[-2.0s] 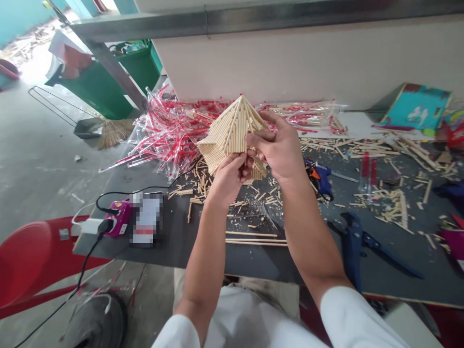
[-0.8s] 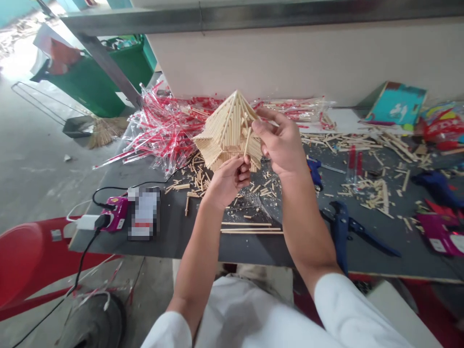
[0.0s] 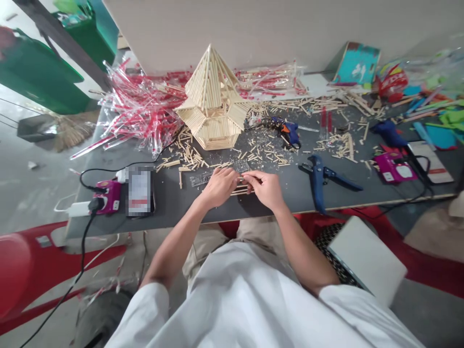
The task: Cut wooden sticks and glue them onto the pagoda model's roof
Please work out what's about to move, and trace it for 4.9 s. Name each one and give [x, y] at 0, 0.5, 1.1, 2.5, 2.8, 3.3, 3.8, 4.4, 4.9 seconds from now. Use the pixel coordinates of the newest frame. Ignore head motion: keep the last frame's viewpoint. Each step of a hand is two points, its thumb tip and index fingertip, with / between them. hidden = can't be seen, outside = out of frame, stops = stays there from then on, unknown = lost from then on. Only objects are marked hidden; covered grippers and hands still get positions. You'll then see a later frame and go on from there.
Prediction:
blue cutting pliers: [320, 176] [320, 176] [320, 176] [296, 188] [252, 191] [243, 182] [238, 181] [233, 182] [232, 182]
short wooden stick: [241, 177] [246, 183] [240, 180] [245, 170] [235, 166] [231, 167] [228, 167] stops
left hand: [237, 179]/[239, 183] [242, 184]/[247, 190] [243, 187]/[248, 185] [232, 181]/[240, 181] [226, 176]/[233, 177] [221, 174]/[232, 168] [220, 172]/[230, 172] stops
right hand: [245, 176]/[241, 178] [253, 185]/[246, 185] [258, 188]/[252, 184] [288, 199]/[288, 204] [251, 202]/[257, 207] [240, 193]/[246, 199] [236, 194]/[243, 200] stops

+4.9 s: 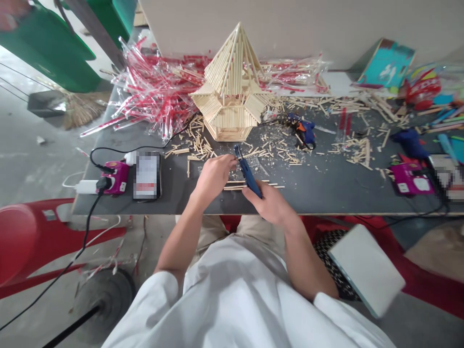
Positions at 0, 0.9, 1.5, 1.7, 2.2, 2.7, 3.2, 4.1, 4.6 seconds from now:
blue cutting pliers: [247, 174] [246, 171] [264, 174] [280, 178] [299, 171] [266, 165] [257, 165] stops
left hand: [228, 164]/[238, 167] [227, 163]/[237, 166] [234, 170]/[244, 169] [237, 151]/[241, 152] [239, 85]/[240, 86] [232, 82]/[232, 82] [226, 84]/[227, 85] [213, 84]/[215, 82] [227, 87]/[227, 87]
right hand: [244, 187]/[251, 195] [242, 184]/[250, 191] [261, 188]/[263, 199] [275, 192]/[279, 197] [293, 184]/[313, 174] [266, 181]/[276, 162] [274, 133]/[278, 130] [255, 144]/[253, 147] [232, 176]/[228, 178]

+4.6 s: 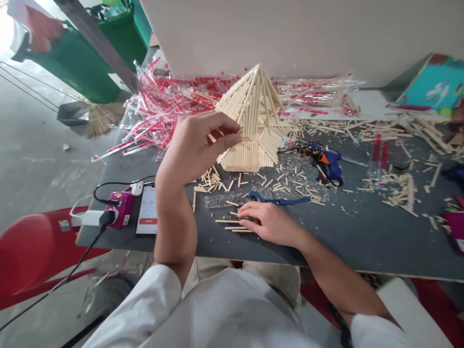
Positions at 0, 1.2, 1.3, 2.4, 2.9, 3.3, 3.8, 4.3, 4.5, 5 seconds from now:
blue hot glue gun: [328, 162] [328, 162] [328, 162] [328, 162] [329, 157] [393, 101] [349, 96] [334, 101] [334, 99] [326, 102]
left hand: [240, 137]/[240, 135] [263, 138]/[255, 136] [264, 138]/[257, 138] [262, 158]/[258, 119] [252, 145]/[251, 105] [250, 143]/[249, 103] stops
right hand: [242, 222]/[237, 220] [253, 152]/[259, 140] [253, 152]/[255, 146] [295, 152]/[304, 151] [330, 162]/[344, 165] [361, 127]/[393, 109] [331, 121]/[343, 111] [324, 125]/[335, 109] [324, 124]/[332, 110] [321, 125]/[326, 111]

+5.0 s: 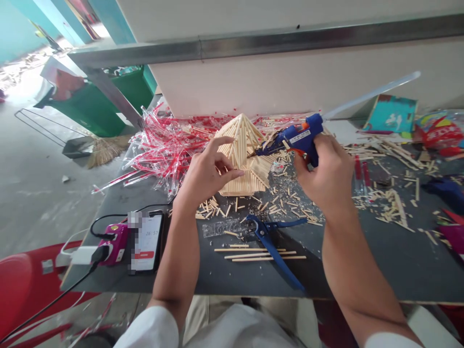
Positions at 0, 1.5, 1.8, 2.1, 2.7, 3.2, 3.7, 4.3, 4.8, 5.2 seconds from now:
blue hot glue gun: [299, 138] [300, 135] [302, 132] [302, 132] [316, 128] [316, 182] [313, 188] stops
left hand: [242, 173]/[234, 143] [243, 172]/[235, 143] [243, 172]/[235, 143] [243, 171]/[235, 143] [242, 173]/[235, 143] [244, 175]/[242, 142] [253, 183]/[254, 150] [249, 166]/[250, 166] [248, 165]/[247, 168] [249, 166]/[246, 172]
right hand: [299, 155]/[300, 144] [296, 151]/[300, 147] [294, 148]/[299, 147] [292, 147]/[297, 149] [289, 147]/[307, 144] [303, 170]/[317, 174] [247, 172]/[258, 161] [245, 179]/[253, 167] [242, 186]/[250, 163] [245, 188]/[242, 158]

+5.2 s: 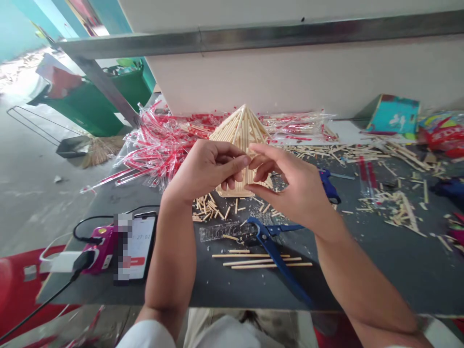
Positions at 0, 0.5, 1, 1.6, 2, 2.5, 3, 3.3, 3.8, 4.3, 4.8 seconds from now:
short wooden stick: [249, 164] [255, 142] [251, 144] stops
left hand: [253, 160]/[249, 168] [232, 142]/[233, 147] [234, 143]/[234, 145] [236, 146]/[236, 142] [234, 147]/[236, 142] [234, 147]/[236, 143] [232, 149]/[237, 140] [233, 147]/[236, 141] [230, 147]/[229, 147] [231, 148]/[228, 150] [232, 151]/[230, 155]
right hand: [247, 186]/[245, 151] [254, 160]/[253, 124] [248, 161]/[246, 127] [254, 158]/[246, 129] [257, 160]/[246, 131] [251, 160]/[247, 131] [254, 158]/[248, 132] [249, 160]/[246, 131] [258, 179]/[247, 158] [258, 197]/[249, 157] [279, 210]/[281, 219]

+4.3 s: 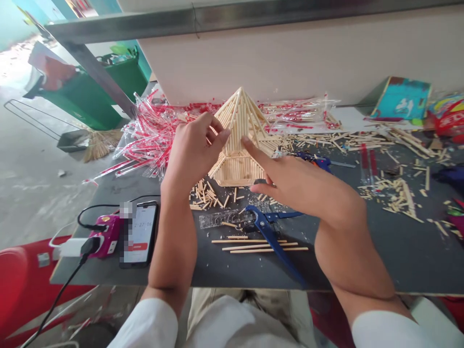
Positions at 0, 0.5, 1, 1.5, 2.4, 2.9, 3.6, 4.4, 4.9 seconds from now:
long wooden stick: [249, 242] [249, 242] [249, 242] [235, 239] [213, 235] [238, 225] [259, 137] [259, 159] [259, 162]
left hand: [227, 134]/[224, 137] [228, 137]/[226, 141] [229, 140]/[227, 144] [231, 146]/[230, 148] [233, 147]/[235, 149] [229, 138]/[231, 145] [259, 166]/[248, 173] [252, 164]/[245, 168] [250, 165]/[245, 169]
right hand: [256, 184]/[246, 144] [276, 196]/[277, 205] [249, 225]/[258, 234] [224, 247]/[225, 248] [223, 238]/[222, 237] [227, 219]/[231, 218] [255, 136]/[263, 140] [252, 140]/[258, 140] [263, 130]/[269, 131]

